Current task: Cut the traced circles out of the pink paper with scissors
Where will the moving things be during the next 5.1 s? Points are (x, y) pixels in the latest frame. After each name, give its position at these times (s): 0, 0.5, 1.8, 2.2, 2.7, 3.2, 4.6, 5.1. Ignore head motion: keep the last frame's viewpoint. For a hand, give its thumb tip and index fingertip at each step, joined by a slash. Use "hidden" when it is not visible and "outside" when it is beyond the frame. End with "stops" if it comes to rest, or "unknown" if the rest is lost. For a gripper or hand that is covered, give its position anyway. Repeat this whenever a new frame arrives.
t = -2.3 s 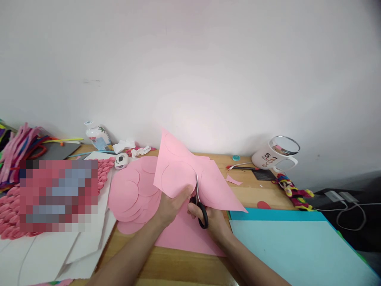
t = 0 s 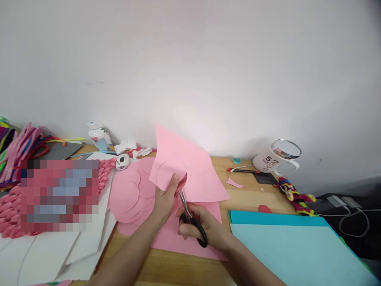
black-handled scissors: (189, 218) (212, 213) (203, 200) (204, 201) (203, 201) (203, 201) (202, 200) (207, 200)
pink paper sheet with traced circles: (186, 168) (190, 173) (206, 178) (206, 178) (205, 177) (205, 178) (212, 171) (215, 162)
left hand: (176, 175)/(177, 169) (180, 176)/(180, 169) (186, 181)/(182, 172) (185, 182)/(180, 170) (185, 181)/(182, 171) (185, 181)/(183, 178) (187, 180)/(186, 183) (192, 191)/(192, 189)
right hand: (179, 233)/(181, 222) (221, 217)/(186, 199) (192, 201)/(196, 204) (192, 201)/(197, 205) (193, 201)/(196, 206) (192, 202)/(195, 203) (191, 197)/(196, 205) (195, 196)/(199, 204)

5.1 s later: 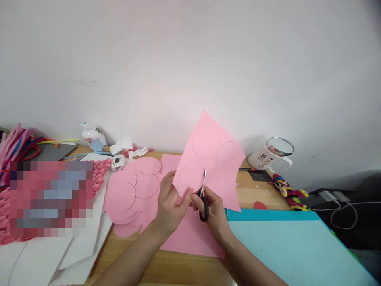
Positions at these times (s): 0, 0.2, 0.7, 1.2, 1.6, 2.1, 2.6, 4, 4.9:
left hand: (189, 190)/(189, 189) (185, 188)/(179, 206) (186, 184)/(181, 174) stops
right hand: (191, 195)/(195, 203) (190, 197)/(191, 199) (185, 206)/(192, 204) (189, 205)/(195, 204) (190, 203)/(193, 202) (190, 203)/(193, 202) (190, 203)/(194, 205) stops

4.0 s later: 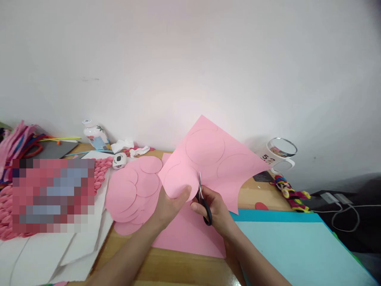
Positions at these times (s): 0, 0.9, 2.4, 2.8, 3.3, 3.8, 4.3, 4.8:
left hand: (189, 185)/(187, 174) (189, 186)/(185, 173) (186, 185)/(187, 180) (186, 183)/(186, 182) (183, 180)/(183, 178) (191, 186)/(188, 178) (191, 187)/(186, 175) (190, 187)/(190, 180)

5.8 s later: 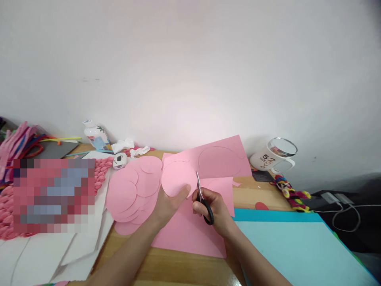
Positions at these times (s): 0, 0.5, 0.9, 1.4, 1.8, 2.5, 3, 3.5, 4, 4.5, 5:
pink paper sheet with traced circles: (215, 161) (214, 161) (214, 164) (220, 175) (220, 174) (219, 174) (219, 174) (219, 173) (219, 173) (222, 176) (222, 176)
left hand: (187, 185)/(187, 179) (186, 185)/(185, 177) (185, 180)/(183, 177) (190, 187)/(190, 181) (190, 187)/(189, 190) (189, 187)/(189, 187) (188, 187)/(187, 190) (187, 186)/(185, 188) (187, 183)/(185, 177) (191, 188)/(190, 182) (190, 187)/(189, 185)

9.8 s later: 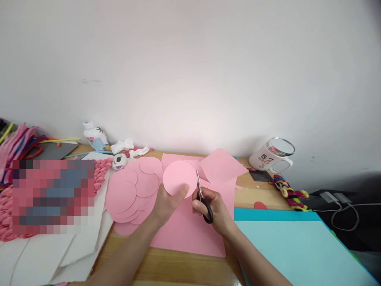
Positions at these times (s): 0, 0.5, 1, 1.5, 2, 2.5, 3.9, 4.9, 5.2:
pink paper sheet with traced circles: (220, 172) (217, 175) (220, 191) stops

